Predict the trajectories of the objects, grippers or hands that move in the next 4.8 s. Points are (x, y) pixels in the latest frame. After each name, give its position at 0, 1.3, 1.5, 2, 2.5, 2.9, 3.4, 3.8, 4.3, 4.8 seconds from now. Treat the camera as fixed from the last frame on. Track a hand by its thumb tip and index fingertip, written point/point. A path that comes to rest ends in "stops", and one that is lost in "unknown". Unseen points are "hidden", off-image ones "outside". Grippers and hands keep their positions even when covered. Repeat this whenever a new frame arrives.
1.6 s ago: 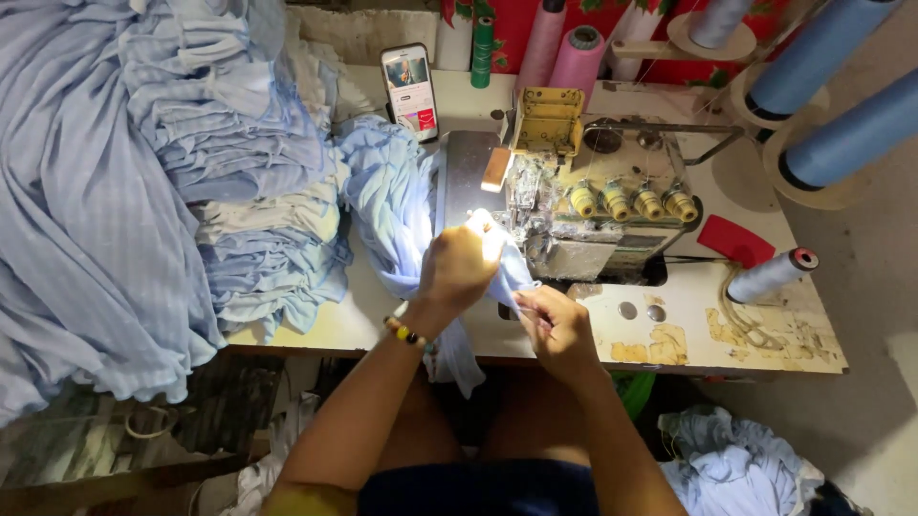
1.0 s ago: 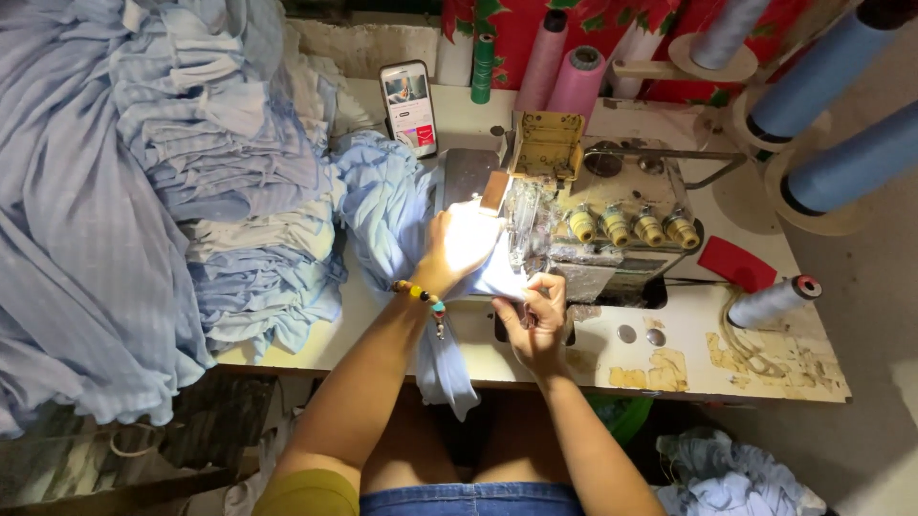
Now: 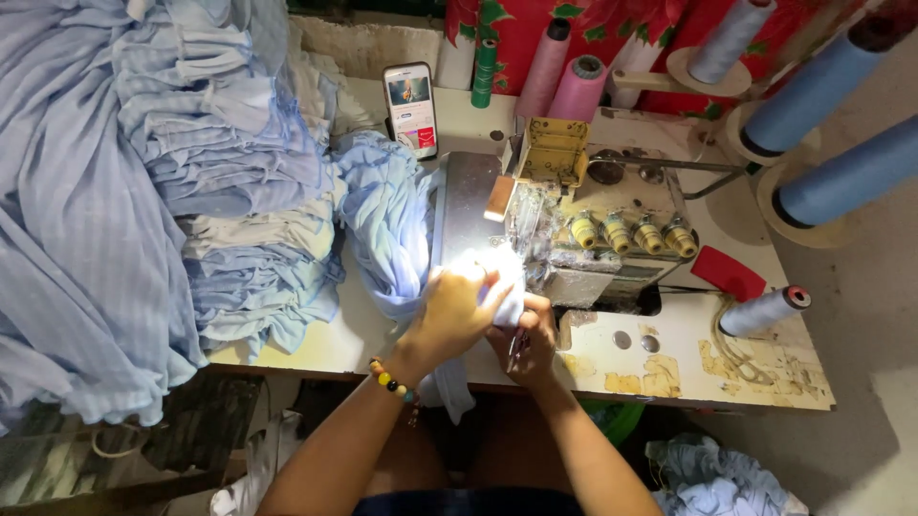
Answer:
thread snips with pink handle: (516, 344) (522, 343) (524, 335) (523, 323) (538, 329) (519, 283) (503, 263) (500, 263) (503, 402) (533, 462)
light blue fabric piece: (502, 294) (495, 283) (500, 280) (491, 260) (483, 243) (474, 243) (475, 255) (466, 256) (344, 268) (344, 268)
left hand: (506, 284)/(492, 290) (517, 309)/(525, 295) (505, 292)/(495, 299) (506, 285)/(491, 280) (487, 254)/(482, 242) (471, 258)/(456, 229) (463, 260)/(455, 240) (443, 264)/(439, 233) (392, 375)/(375, 392) (452, 409)/(445, 442)
right hand: (486, 329)/(506, 321) (498, 324)/(510, 320) (500, 312)/(513, 315) (505, 300)/(513, 293) (516, 304)/(528, 334) (508, 297)/(530, 289) (509, 287)/(518, 281) (509, 286)/(525, 283) (480, 409)/(478, 392) (485, 466)/(488, 429)

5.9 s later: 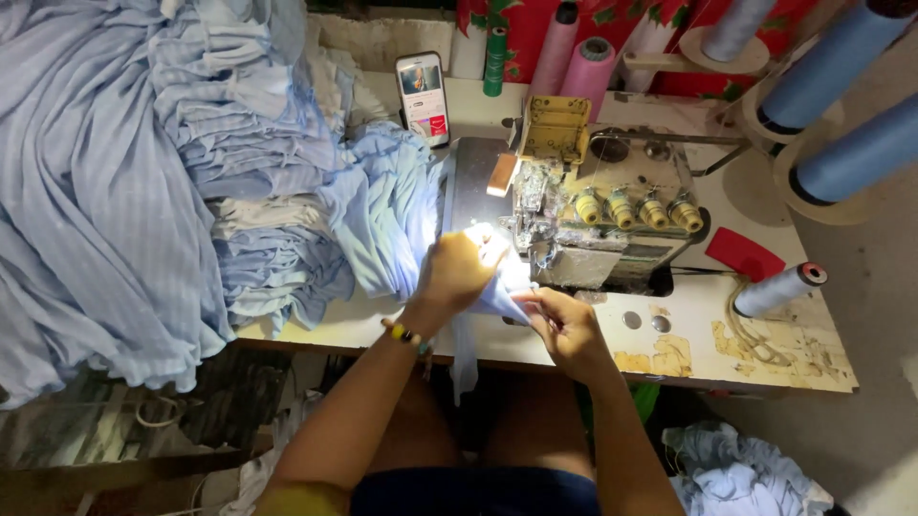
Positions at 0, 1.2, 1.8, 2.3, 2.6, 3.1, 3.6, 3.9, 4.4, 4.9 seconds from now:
thread snips with pink handle: (552, 324) (539, 297) (531, 303) (536, 302) (534, 313) (532, 310) (535, 301) (534, 295) (541, 266) (514, 239)
light blue fabric piece: (499, 290) (501, 257) (507, 253) (503, 259) (501, 261) (503, 261) (503, 240) (496, 232) (478, 223) (472, 232)
left hand: (496, 246)/(490, 253) (518, 261)/(508, 276) (507, 220)/(501, 220) (496, 268)/(493, 267) (511, 294)/(503, 297) (506, 275)/(511, 270) (517, 266)/(497, 280) (508, 237)/(500, 228) (487, 229)/(478, 209) (479, 235)/(467, 215)
right hand: (523, 307)/(516, 303) (507, 281)/(519, 278) (509, 282)/(515, 281) (509, 286)/(520, 284) (509, 295)/(520, 296) (511, 289)/(521, 291) (514, 277)/(519, 274) (514, 277)/(525, 269) (525, 280)/(542, 289) (515, 264)/(538, 258)

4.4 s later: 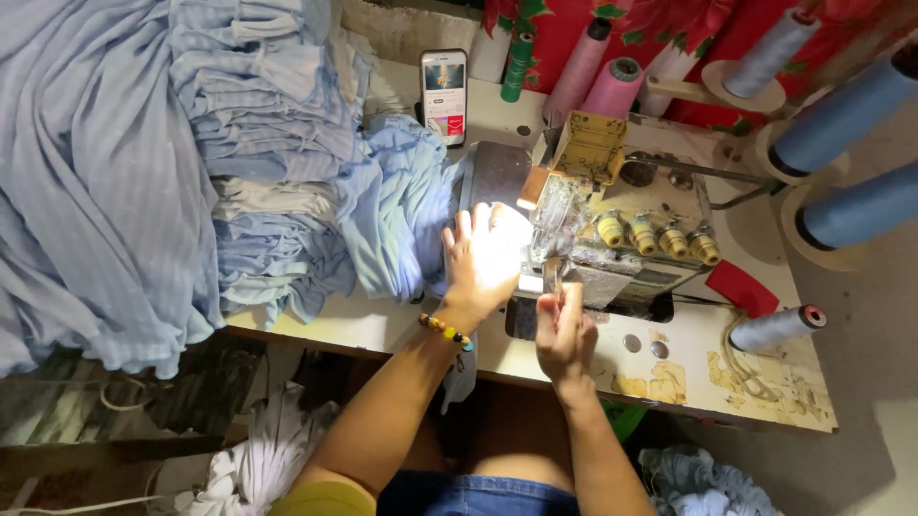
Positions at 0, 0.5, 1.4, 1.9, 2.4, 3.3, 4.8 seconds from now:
thread snips with pink handle: (555, 284) (530, 253) (551, 344) (560, 406) (547, 394) (571, 350) (543, 311)
light blue fabric piece: (505, 236) (499, 245) (370, 245) stops
light blue fabric piece: (460, 376) (460, 376) (460, 376) (464, 372) (492, 373) (522, 301) (520, 264)
left hand: (507, 241)/(498, 219) (497, 246)/(486, 224) (370, 228)/(359, 211) (479, 387)/(477, 402) (472, 363)/(489, 361) (514, 268)/(495, 267) (518, 244)/(502, 253)
right hand: (538, 298)/(552, 307) (528, 279)/(553, 275) (514, 334)/(552, 349) (525, 396)/(521, 396) (533, 403)/(499, 400) (539, 329)/(531, 319) (519, 292)/(528, 293)

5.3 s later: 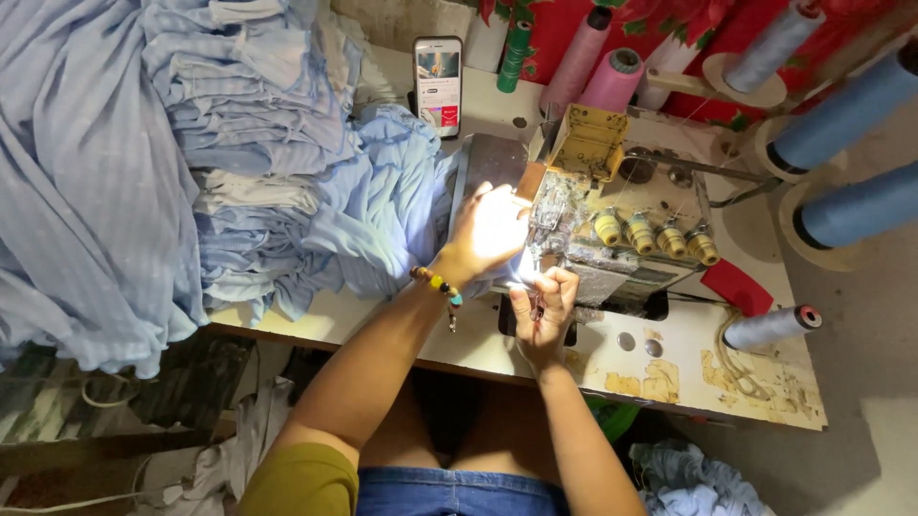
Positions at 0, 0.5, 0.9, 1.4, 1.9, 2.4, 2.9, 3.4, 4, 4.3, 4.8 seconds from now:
thread snips with pink handle: (538, 307) (540, 304) (538, 306) (541, 311) (556, 280) (543, 269) (556, 276) (552, 250) (540, 252) stops
light blue fabric piece: (516, 265) (514, 262) (513, 262) (509, 265) (508, 261) (507, 258) (508, 262) (494, 263) (508, 265) stops
left hand: (530, 217)/(519, 220) (518, 204)/(518, 189) (504, 206)/(491, 189) (512, 229)/(505, 192) (519, 225)/(513, 230) (508, 232)/(516, 219) (516, 235)/(516, 225) (526, 222)/(519, 211) (532, 226)/(526, 230) (527, 233)/(521, 235) (519, 228)/(514, 224)
right hand: (517, 289)/(527, 280) (517, 287)/(526, 276) (517, 286)/(523, 276) (517, 290)/(527, 280) (549, 297)/(575, 281) (540, 289)/(557, 264) (551, 294)/(569, 266) (553, 281)/(564, 251) (541, 275)/(549, 262) stops

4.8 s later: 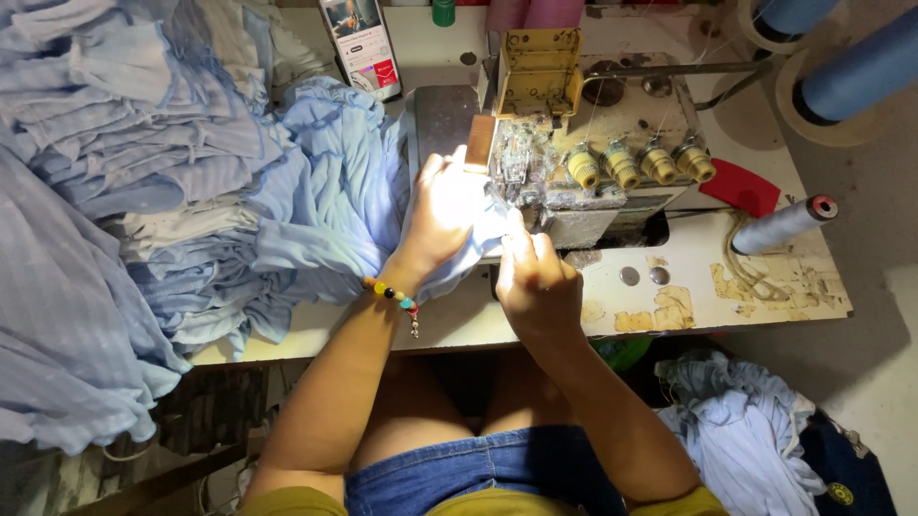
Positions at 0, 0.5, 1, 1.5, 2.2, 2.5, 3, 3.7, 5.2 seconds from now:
thread snips with pink handle: (509, 218) (703, 148) (625, 45) (636, 45) outside (553, 250) (512, 316) (515, 285) hidden
light blue fabric piece: (483, 234) (500, 231) (486, 229) (484, 224) (482, 223) (492, 232) (495, 261) (486, 242) (482, 229)
left hand: (483, 193)/(477, 189) (492, 202)/(487, 197) (479, 187)/(482, 201) (473, 190)/(474, 180) (479, 213)/(473, 209) (507, 261)/(497, 255) (490, 242)/(485, 227) (473, 215)/(479, 207) (474, 181)/(474, 187)
right hand: (514, 243)/(517, 234) (667, 135)/(699, 118) (591, 62)/(624, 79) (600, 53)/(651, 85) outside (515, 255)/(523, 233) (484, 284)/(488, 283) (489, 265)/(499, 255) (715, 160)/(696, 158)

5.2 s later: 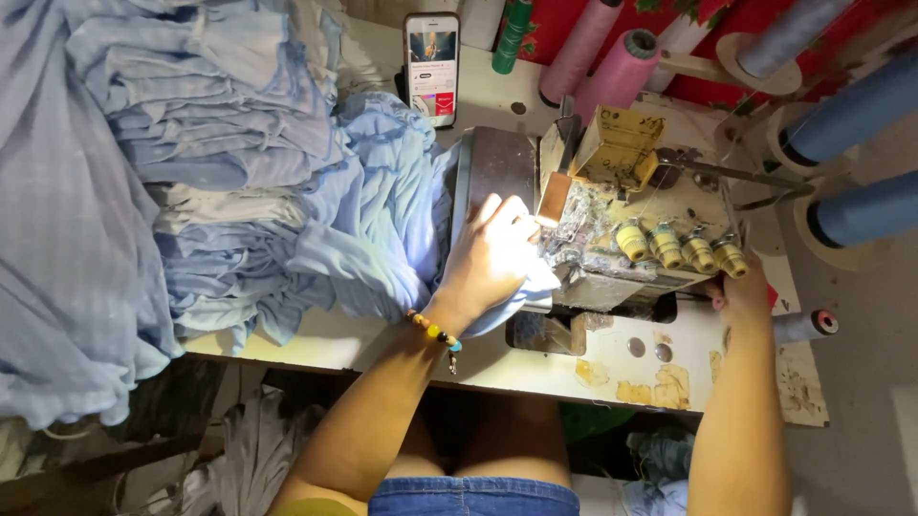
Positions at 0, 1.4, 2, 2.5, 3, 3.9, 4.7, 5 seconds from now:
thread snips with pink handle: hidden hidden hidden (728, 210) (568, 300) (551, 278) (720, 182) (722, 173)
light blue fabric piece: (525, 284) (524, 297) (521, 288) (525, 289) (525, 292) (519, 293) (507, 289) (508, 293)
left hand: (528, 236)/(526, 242) (549, 242)/(539, 245) (511, 230)/(511, 237) (537, 250)/(539, 203) (542, 259)/(537, 201) (539, 257)/(530, 240) (521, 217)/(509, 185) (540, 258)/(529, 190)
right hand: (732, 260)/(715, 254) (557, 116)/(572, 110) (544, 132)/(570, 123) (694, 238)/(678, 234) (561, 304)/(572, 301) (555, 287)/(573, 295) (684, 180)/(703, 198) (678, 163)/(694, 188)

